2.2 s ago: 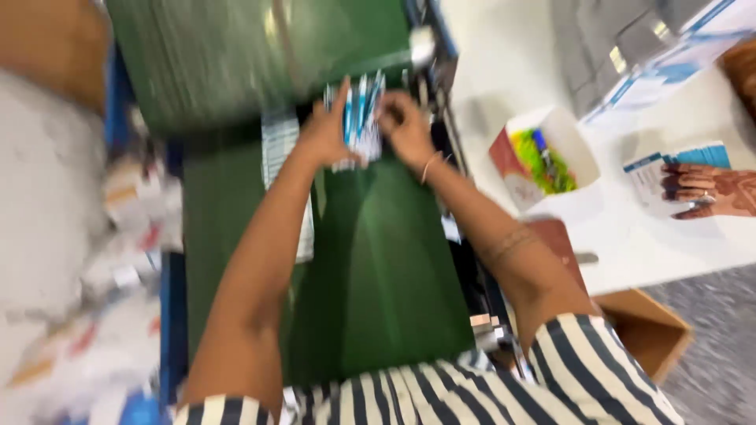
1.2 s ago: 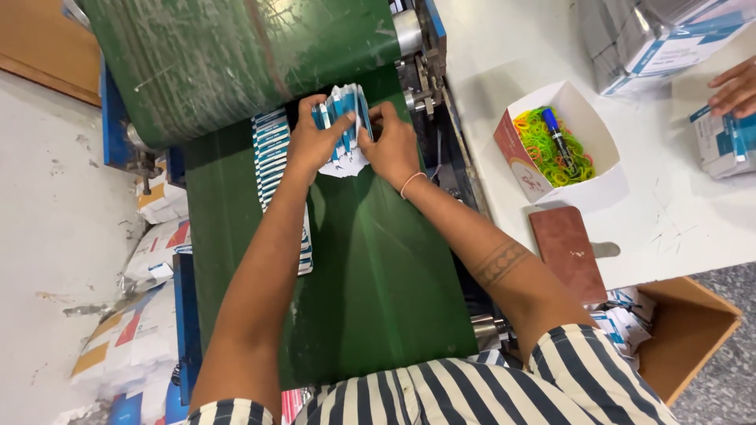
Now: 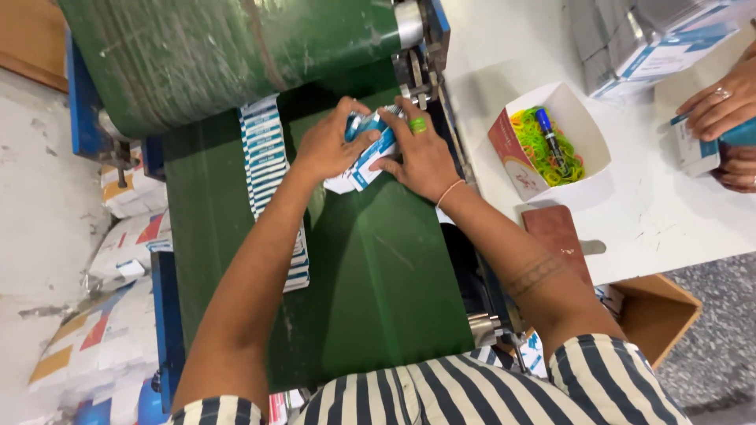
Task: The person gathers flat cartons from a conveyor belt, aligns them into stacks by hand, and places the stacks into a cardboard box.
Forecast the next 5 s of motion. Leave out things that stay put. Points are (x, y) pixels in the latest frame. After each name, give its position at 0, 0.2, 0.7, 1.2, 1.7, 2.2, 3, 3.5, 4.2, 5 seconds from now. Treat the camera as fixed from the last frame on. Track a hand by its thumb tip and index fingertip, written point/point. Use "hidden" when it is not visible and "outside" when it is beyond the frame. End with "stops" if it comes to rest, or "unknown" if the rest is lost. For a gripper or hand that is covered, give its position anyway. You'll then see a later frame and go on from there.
stack of blue and white flat cartons: (367, 150) (369, 156) (369, 160) (375, 165) (380, 163) (385, 170) (387, 185) (394, 188) (398, 204) (395, 198)
left hand: (381, 139)/(363, 111) (375, 133)/(363, 119) (371, 135)/(362, 122) (380, 148)/(369, 126) (385, 141)/(383, 114) (387, 154)/(389, 114) (397, 168)/(387, 147) (389, 185)/(391, 159) (389, 190)/(396, 190) (411, 238)/(377, 177)
right hand: (374, 167)/(385, 107) (374, 171)/(388, 116) (374, 179)/(389, 131) (390, 195)/(397, 162) (383, 193)/(392, 135) (389, 198)/(395, 143) (393, 213)/(393, 171) (398, 217)/(399, 171) (404, 231)/(395, 176) (402, 233)/(379, 163)

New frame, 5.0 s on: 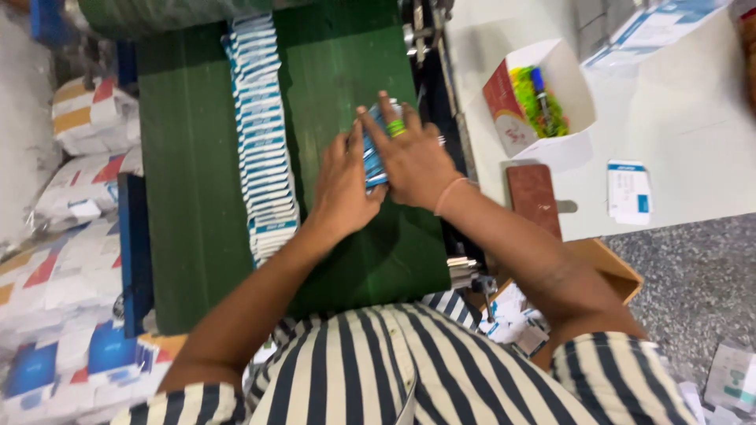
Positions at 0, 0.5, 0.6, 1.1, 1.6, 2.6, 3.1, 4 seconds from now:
stack of blue and white flat cartons: (380, 148) (393, 144) (385, 154) (376, 147) (376, 148) (374, 164) (375, 168) (382, 175)
left hand: (394, 192)/(359, 121) (396, 188)/(358, 121) (395, 188)/(357, 119) (389, 196)/(362, 124) (383, 174)/(360, 124) (379, 189)/(365, 125) (384, 203)/(355, 135) (380, 222)/(353, 153)
right hand: (386, 187)/(365, 106) (414, 123)/(407, 83) (386, 142)/(381, 101) (395, 191)/(394, 171) (395, 193)/(403, 179) (393, 204)/(393, 186) (383, 191)/(387, 137) (392, 219)/(361, 187)

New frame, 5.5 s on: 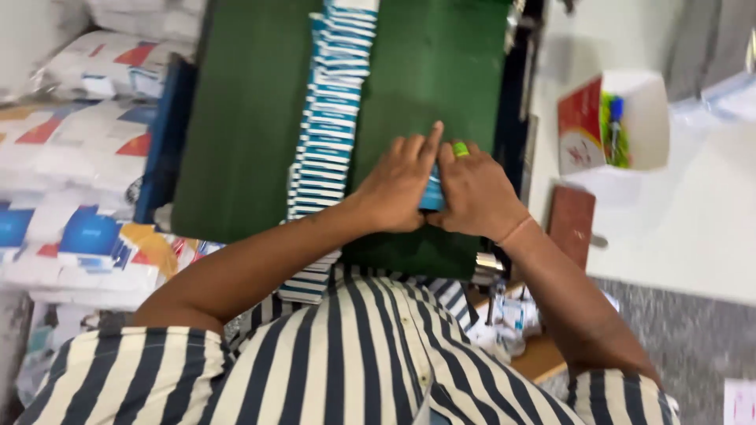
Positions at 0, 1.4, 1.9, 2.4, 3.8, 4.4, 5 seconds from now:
stack of blue and white flat cartons: (432, 187) outside outside outside (691, 194) stops
batch of blue and white flat cartons: (327, 153) (327, 153) (327, 153) (310, 186) (377, 145) (430, 140) (402, 140)
right hand: (431, 215)/(442, 153) (745, 112)/outside outside (735, 161)/outside (387, 146)/(387, 117) (394, 154)/(433, 121) (373, 172)/(414, 144)

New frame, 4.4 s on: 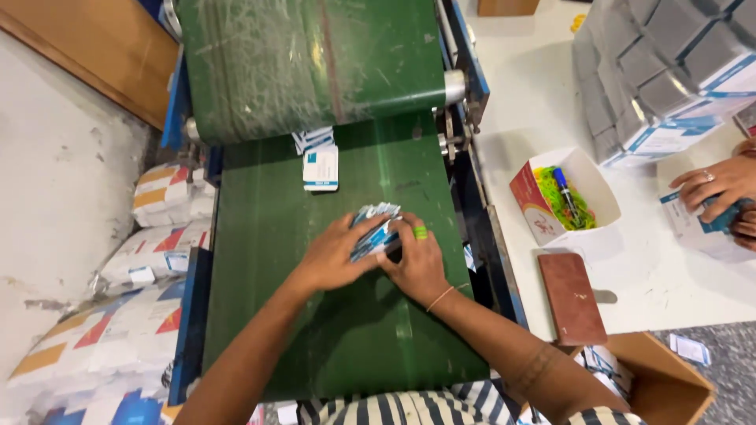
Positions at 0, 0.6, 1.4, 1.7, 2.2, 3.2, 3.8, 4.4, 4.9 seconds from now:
batch of blue and white flat cartons: (376, 233) (366, 240) (355, 261) (354, 254) (352, 260) (353, 270) (354, 273) (364, 277) (390, 273)
left hand: (378, 254)/(384, 215) (369, 255)/(372, 229) (364, 271)/(361, 241) (364, 277)/(367, 247) (359, 278)/(366, 248) (358, 277)/(355, 237) (358, 279)/(351, 248) (353, 280)/(350, 251) (372, 254)/(370, 221)
right hand: (375, 257)/(394, 224) (363, 277)/(386, 245) (390, 295)/(395, 282) (369, 289)/(375, 260) (377, 290)/(374, 269) (379, 299)/(375, 270) (377, 304)/(368, 257) (383, 301)/(372, 266) (402, 291)/(381, 264)

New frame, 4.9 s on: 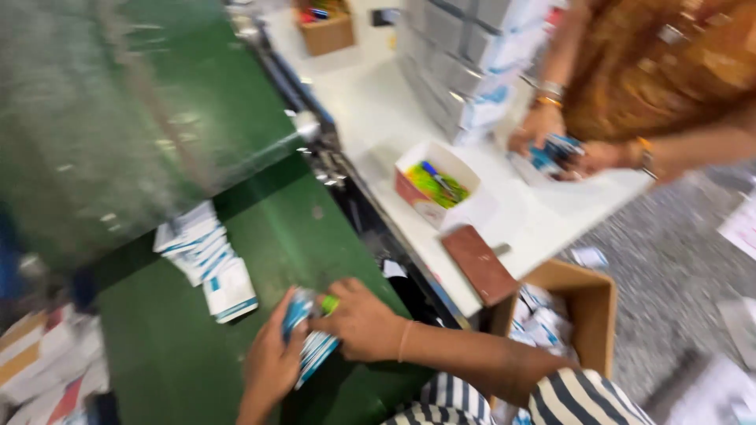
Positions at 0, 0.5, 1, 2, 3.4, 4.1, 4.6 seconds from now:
batch of blue and white flat cartons: (307, 334) (321, 324) (327, 350) (329, 350) (321, 334) (315, 330) (316, 330)
left hand: (302, 322)/(290, 291) (312, 306)/(307, 281) (322, 340)/(322, 329) (348, 388)/(310, 339) (335, 358)/(294, 313) (331, 359)/(293, 355) (332, 369)/(301, 362)
right hand: (343, 345)/(311, 328) (355, 328)/(326, 318) (356, 347)/(321, 315) (348, 367)/(305, 325) (319, 346)/(304, 315) (319, 335)/(320, 306) (321, 333)/(323, 303)

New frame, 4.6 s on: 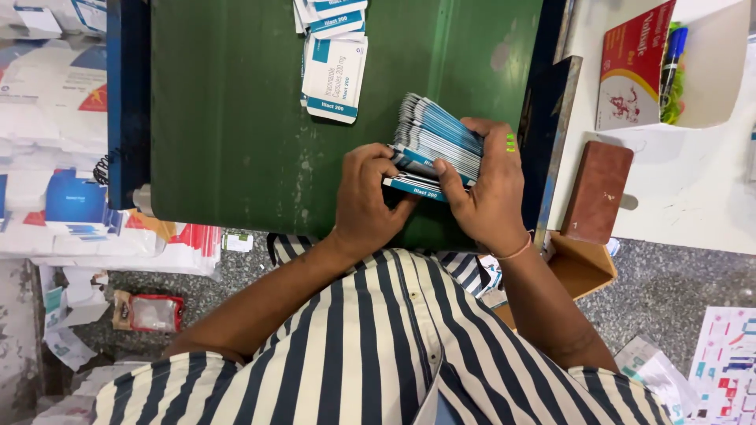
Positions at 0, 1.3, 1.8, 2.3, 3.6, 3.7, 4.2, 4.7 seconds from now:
batch of blue and white flat cartons: (433, 148) (430, 157) (436, 184) (454, 198) outside outside outside outside
bunch of overlapping blue and white flat cartons: (333, 57) (333, 57) (333, 57) (333, 57) (333, 57) (333, 57) (333, 57) (333, 73)
left hand: (414, 192)/(394, 168) (421, 200)/(407, 181) (426, 197)/(396, 168) (438, 212)/(449, 141) (344, 200)/(257, 135) (346, 203)/(260, 135) (354, 193)/(279, 122) (348, 169)/(266, 96)
right hand: (440, 161)/(470, 127) (423, 177)/(463, 134) (432, 209)/(449, 164) (442, 199)/(470, 153) outside outside outside outside

